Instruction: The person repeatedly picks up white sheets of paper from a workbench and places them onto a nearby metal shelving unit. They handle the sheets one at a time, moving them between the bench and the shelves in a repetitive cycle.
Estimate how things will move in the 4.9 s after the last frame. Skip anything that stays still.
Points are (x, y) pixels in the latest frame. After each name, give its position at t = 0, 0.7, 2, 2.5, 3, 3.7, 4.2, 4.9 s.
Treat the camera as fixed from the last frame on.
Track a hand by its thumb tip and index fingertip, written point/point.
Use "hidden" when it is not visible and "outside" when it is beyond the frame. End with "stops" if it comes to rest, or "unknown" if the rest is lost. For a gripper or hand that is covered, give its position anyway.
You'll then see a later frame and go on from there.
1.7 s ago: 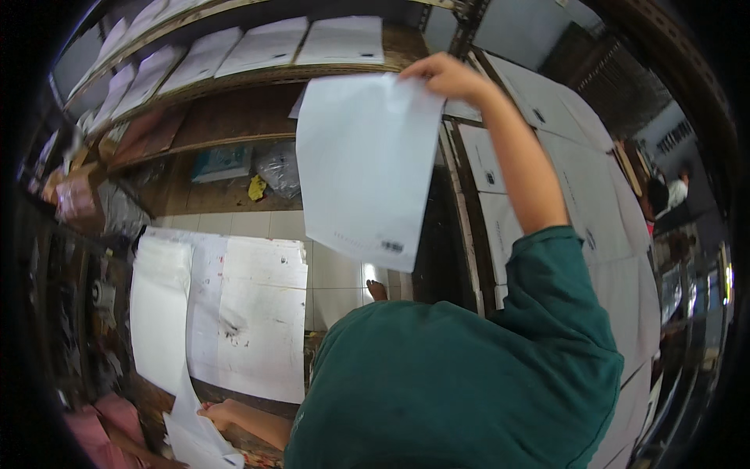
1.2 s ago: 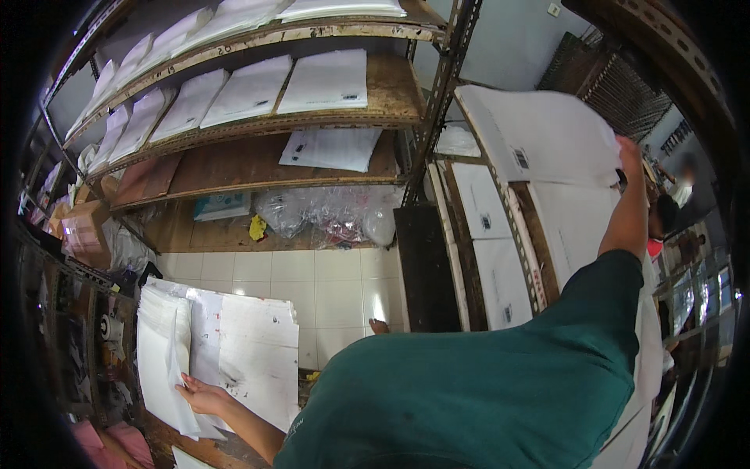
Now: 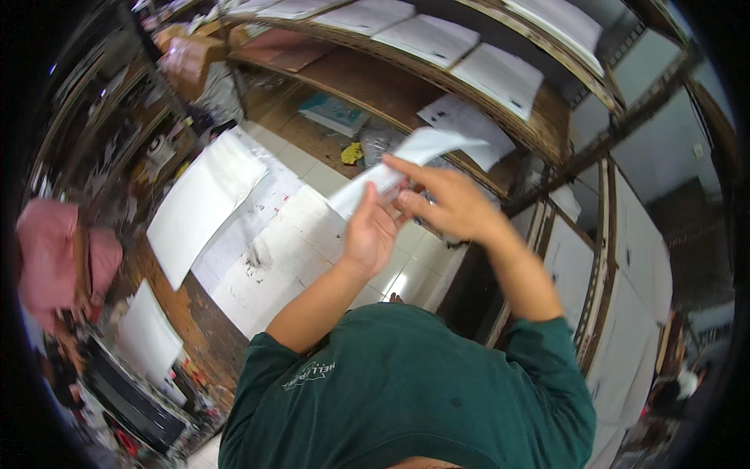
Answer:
white printed sheet: (398, 164) (450, 214) (621, 290) (621, 337) (621, 363) stops
white printed sheet: (149, 332) (149, 332) (195, 323) (233, 358) outside (292, 426) (428, 345) (422, 359)
left hand: (367, 182)/(399, 177) (233, 308)/(249, 297) (212, 273)/(206, 273) (231, 278)/(236, 267) (259, 310)/(259, 295) (327, 372)/(344, 358) (269, 368)/(240, 339) (265, 361)/(240, 339)
right hand: (410, 192)/(398, 159) (466, 197)/(470, 177) (691, 345)/(699, 310) (647, 392)/(654, 376) (679, 294)/(687, 279) (391, 329)/(383, 311) (493, 337)/(503, 312) (458, 320)/(454, 297)

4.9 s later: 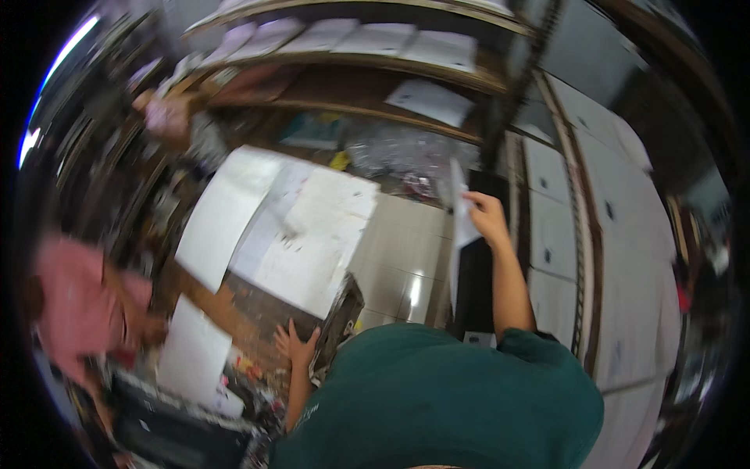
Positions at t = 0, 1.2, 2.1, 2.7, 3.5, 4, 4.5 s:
white printed sheet: (461, 229) (427, 233) (635, 306) (632, 301) (638, 312) stops
white printed sheet: (193, 352) (209, 325) (256, 305) (299, 294) (384, 343) (401, 389) (474, 359)
left hand: (320, 332)/(290, 320) (239, 314)/(242, 309) (275, 286)/(285, 279) (297, 299)/(313, 286) (389, 338)/(403, 326) (412, 376)/(427, 365) (339, 384)/(354, 392)
right hand: (477, 212)/(467, 195) (456, 211)/(455, 184) (679, 352)/(690, 338) (674, 349)/(684, 345) (417, 318)/(432, 297) (451, 337)/(456, 336) (504, 326)/(504, 312)

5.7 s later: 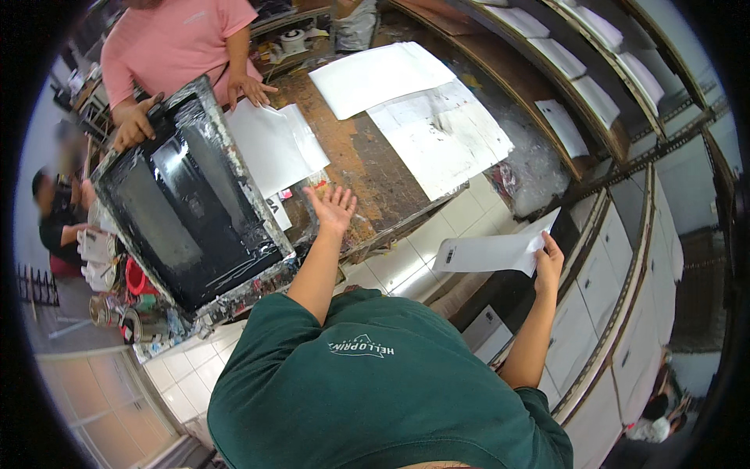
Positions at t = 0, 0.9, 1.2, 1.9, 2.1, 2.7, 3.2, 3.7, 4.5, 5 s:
white printed sheet: (498, 251) (597, 407) (575, 437) (578, 445) stops
white printed sheet: (275, 147) (364, 176) (365, 191) (432, 243) (472, 238) (500, 303) (485, 327) (491, 331) (493, 349) (496, 347)
left hand: (306, 189)/(331, 188) (376, 172)/(379, 173) (388, 183)/(397, 182) (432, 212)/(449, 215) (479, 204)/(493, 212) (460, 268)/(474, 276) (402, 254)/(403, 263) (356, 211)/(370, 224) (315, 187)/(342, 188) (317, 185)/(345, 186)
right hand: (538, 253)/(543, 233) outside/(639, 456) outside (612, 462)/(621, 456) (659, 369)/(671, 359) (501, 309)/(520, 302) (496, 323)/(517, 311) (509, 330)/(522, 317) (523, 368)/(541, 348) (524, 371)/(543, 352)

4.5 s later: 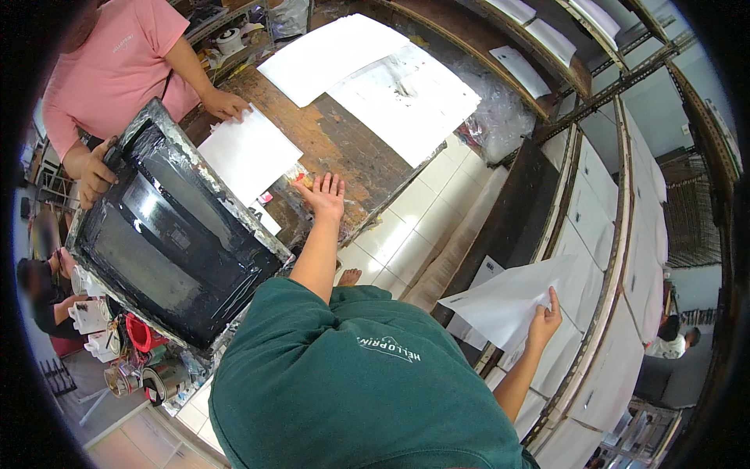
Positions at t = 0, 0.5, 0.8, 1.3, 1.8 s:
white printed sheet: (513, 300) (518, 300) (517, 302) (563, 381) (529, 465)
white printed sheet: (248, 155) (248, 155) (248, 155) (266, 144) (355, 162)
left hand: (293, 183)/(319, 176) (295, 181)/(322, 174) (275, 194)/(307, 170) (310, 123)/(312, 124) (390, 135)/(388, 137)
right hand: (541, 310)/(553, 288) (544, 313)/(556, 291) (546, 319)/(559, 297) (580, 427)/(603, 403) outside

